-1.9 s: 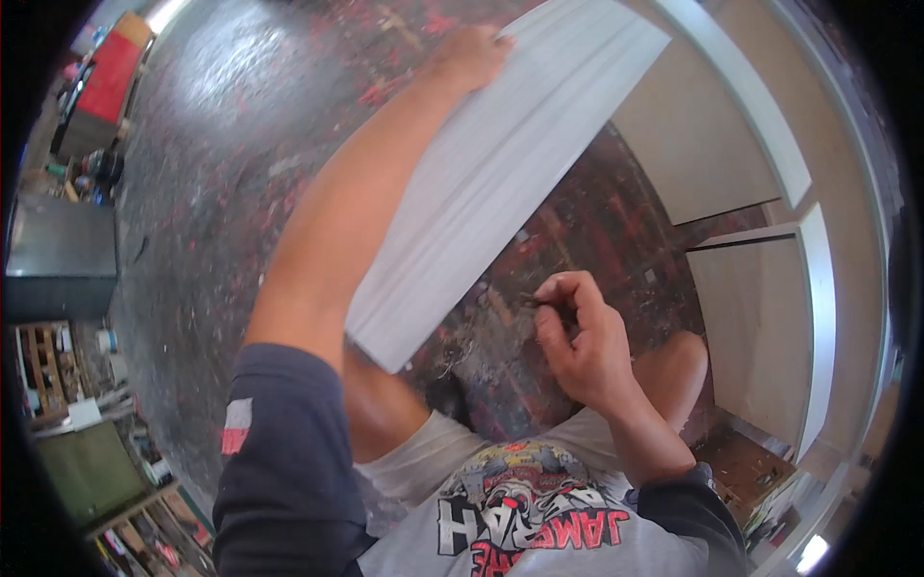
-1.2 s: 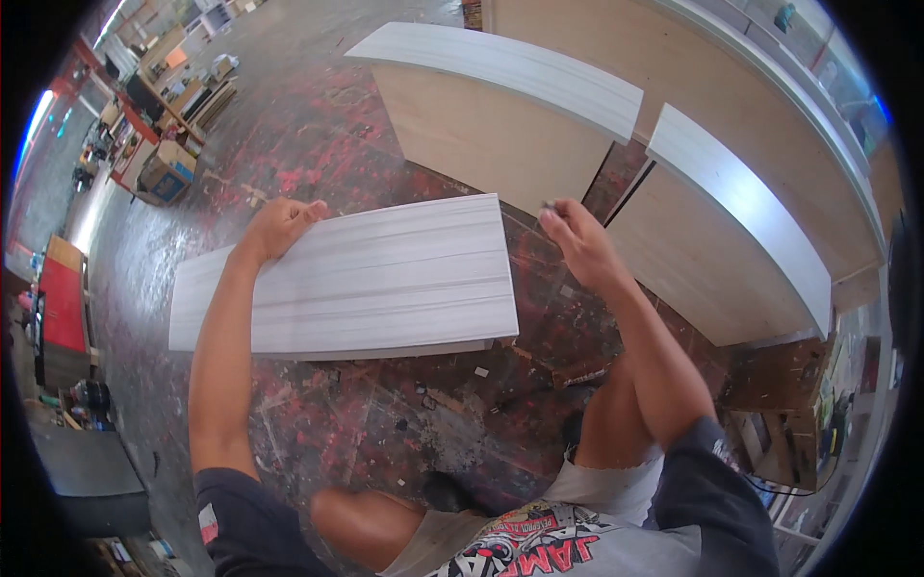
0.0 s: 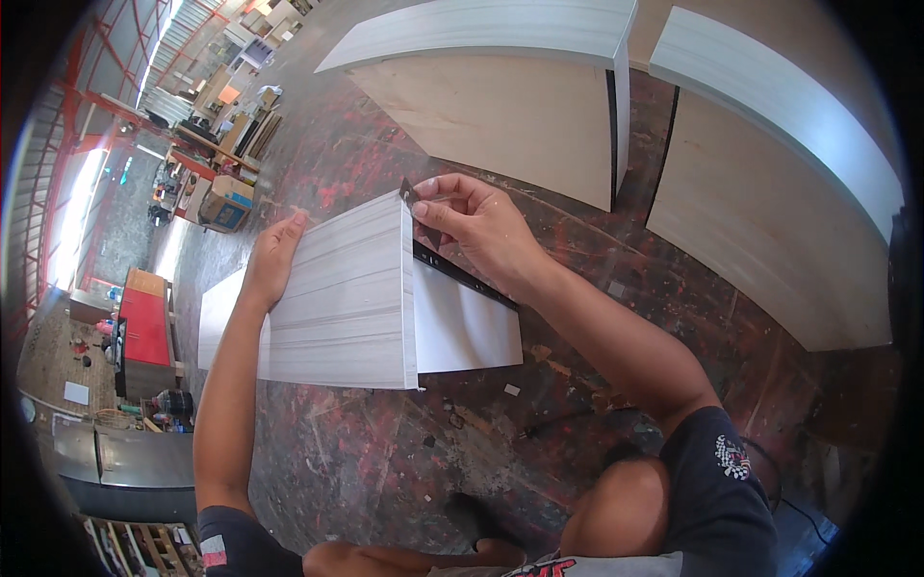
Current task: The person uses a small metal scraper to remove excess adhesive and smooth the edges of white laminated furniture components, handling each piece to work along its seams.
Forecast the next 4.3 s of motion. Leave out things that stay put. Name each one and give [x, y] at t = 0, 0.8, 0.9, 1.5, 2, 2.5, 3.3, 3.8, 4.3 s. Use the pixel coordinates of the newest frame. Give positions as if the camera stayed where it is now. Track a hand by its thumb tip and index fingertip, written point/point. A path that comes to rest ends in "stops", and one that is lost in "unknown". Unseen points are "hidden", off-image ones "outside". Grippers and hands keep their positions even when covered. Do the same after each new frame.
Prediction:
small metal scraper blade: [410, 195] [418, 280] [418, 301] [414, 371] [414, 379] [443, 333] [406, 180] [410, 192] [413, 264]
right hand: [418, 204]/[415, 194] [421, 281]/[418, 269] [423, 304]/[421, 289] [429, 376]/[426, 359] [432, 379]/[425, 361] [456, 338]/[451, 318] [413, 179]/[410, 172] [416, 193]/[410, 184] [425, 277]/[424, 254]

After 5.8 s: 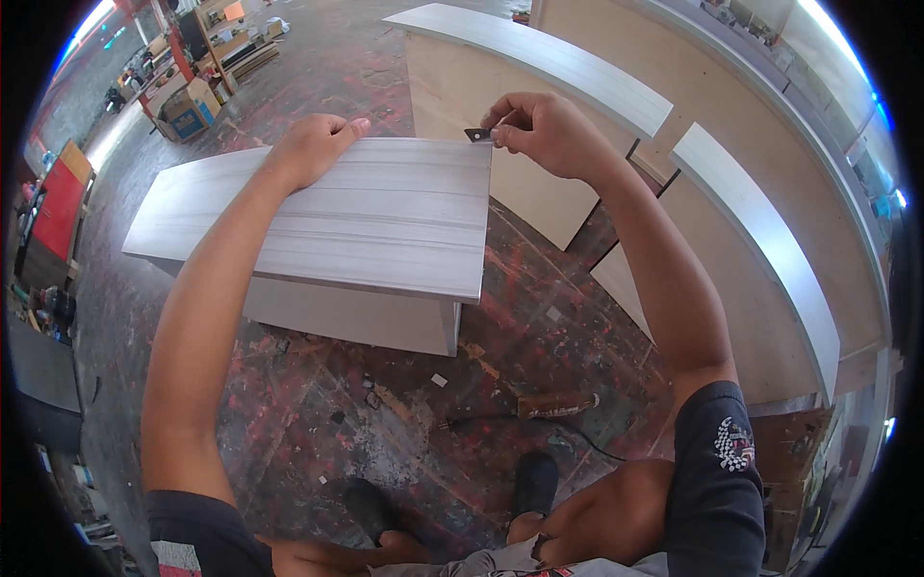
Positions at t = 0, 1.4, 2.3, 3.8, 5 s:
small metal scraper blade: [479, 136] [466, 262] [542, 272] [396, 302] [280, 144]
wooden drawer with white laminated front: [325, 231] [328, 225] [316, 245] hidden [195, 324]
left hand: [368, 122]/[346, 147] [364, 120]/[340, 137] [454, 332]/[443, 308] unknown
right hand: [499, 134]/[492, 127] [500, 269]/[489, 256] [535, 293]/[538, 265] [390, 315]/[399, 309] [280, 148]/[284, 143]

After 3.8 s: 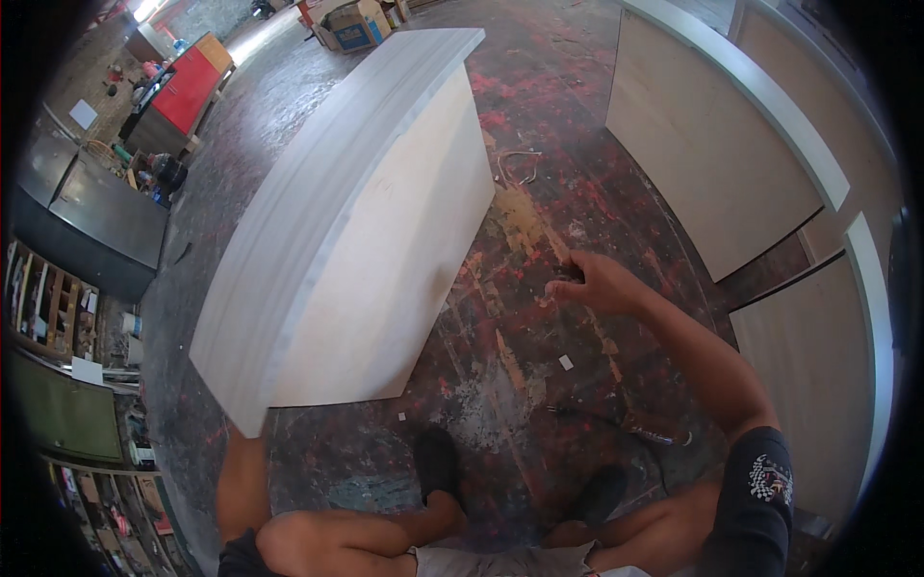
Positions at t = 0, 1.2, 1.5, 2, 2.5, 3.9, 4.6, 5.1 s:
small metal scraper blade: [569, 271] [501, 71] [502, 68] [472, 101] [416, 158] [355, 221] [304, 296] [306, 297]
wooden drawer with white laminated front: hidden [338, 219] [340, 219] [339, 220] [339, 228] [327, 237] [322, 239] [320, 245]
right hand: [560, 282]/[568, 279] [502, 75]/[505, 72] [500, 75]/[505, 71] [473, 103]/[479, 98] [417, 164]/[422, 157] [359, 232]/[366, 220] [311, 306]/[315, 293] [309, 315]/[314, 300]

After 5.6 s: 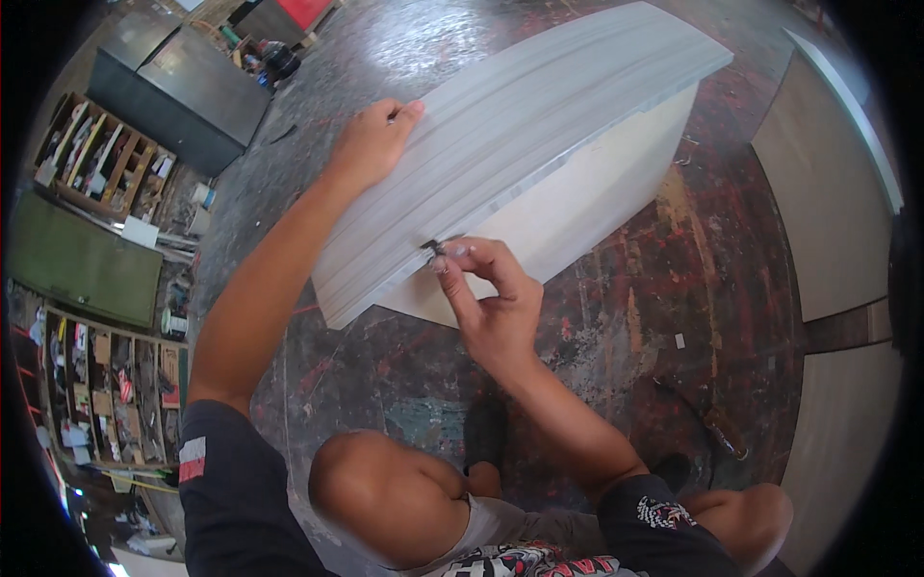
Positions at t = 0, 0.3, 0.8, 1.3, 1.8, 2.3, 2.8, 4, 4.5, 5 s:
small metal scraper blade: [435, 250] [359, 306] [350, 322] [354, 322] [445, 332] [579, 207] [736, 52] [596, 122] [385, 272] [341, 308]
wooden drawer with white laminated front: [520, 159] [516, 165] [512, 168] [509, 173] [517, 169] [524, 166] [543, 154] [523, 160] [521, 164] [515, 162]
left hand: [419, 104]/[402, 117] [422, 103]/[405, 115] [427, 104]/[410, 118] [432, 102]/[412, 112] [426, 105]/[412, 118] [414, 111]/[403, 126] [409, 114]/[401, 133] [419, 109]/[408, 122] [436, 106]/[424, 117] [448, 106]/[432, 117]
right hand: [442, 262]/[453, 245] [379, 313]/[384, 300] [365, 334]/[362, 323] [374, 330]/[364, 320] [441, 348]/[448, 319] [562, 217]/[582, 181] [743, 59]/[741, 56] [617, 126]/[619, 118] [409, 277]/[416, 266] [365, 316]/[373, 304]

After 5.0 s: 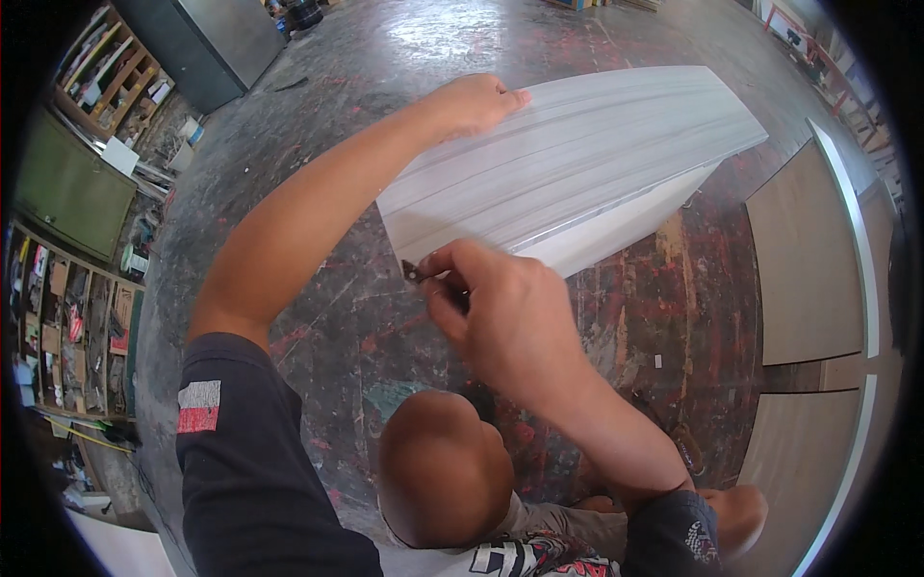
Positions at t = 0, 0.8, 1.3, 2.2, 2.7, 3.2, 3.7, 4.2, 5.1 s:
small metal scraper blade: [414, 271] [737, 262] [727, 274] [717, 286] [768, 350] [819, 386] [825, 399] [831, 394] [826, 389]
wooden drawer with white laminated front: [570, 170] [549, 144] [575, 126] [604, 132] stops
wooden drawer with white laminated front: [811, 252] [811, 252] [811, 252] [811, 252] [811, 271] [785, 265] [778, 270] [776, 259] [786, 283]
left hand: [534, 101]/[502, 105] [464, 55]/[454, 60] [539, 45]/[533, 24] [827, 266]/[846, 259] [846, 304]/[864, 316] [826, 299]/[840, 316] [815, 340]/[832, 339] [805, 340]/[831, 329] [814, 350]/[836, 341]
right hand: [445, 285]/[453, 273] [731, 262]/[728, 259] [682, 295]/[668, 304] [724, 285]/[712, 279] [769, 351]/[767, 348] [818, 390]/[820, 387] [826, 405]/[825, 401] [830, 397]/[831, 396] [823, 392]/[827, 391]

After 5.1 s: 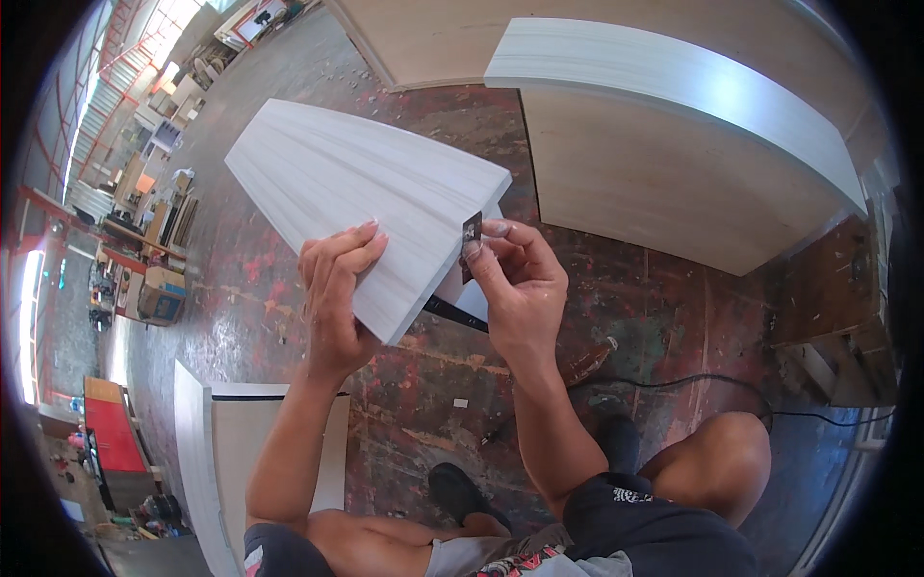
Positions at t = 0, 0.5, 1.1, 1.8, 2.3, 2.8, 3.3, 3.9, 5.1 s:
small metal scraper blade: [471, 235] [420, 312] [403, 340] [516, 194] [508, 208] [389, 349] [383, 361] [414, 301] [354, 97]
wooden drawer with white laminated front: [387, 209] [400, 198] [402, 193] [396, 207] [403, 199] [394, 190] [387, 208] [367, 226] [368, 230]
left hand: [395, 293]/[379, 240] [393, 290]/[383, 235] [385, 294]/[381, 241] [378, 304]/[367, 255] [378, 307]/[370, 259] [376, 308]/[365, 259] [356, 339]/[346, 299] [319, 368]/[315, 343] [288, 194]/[258, 181]
right hand: [473, 247]/[479, 225] [428, 327]/[430, 303] [422, 341]/[413, 328] [519, 203]/[526, 190] [508, 222]/[514, 207] [402, 354]/[407, 337] [388, 369]/[389, 361] [418, 308]/[432, 278] [369, 91]/[367, 87]

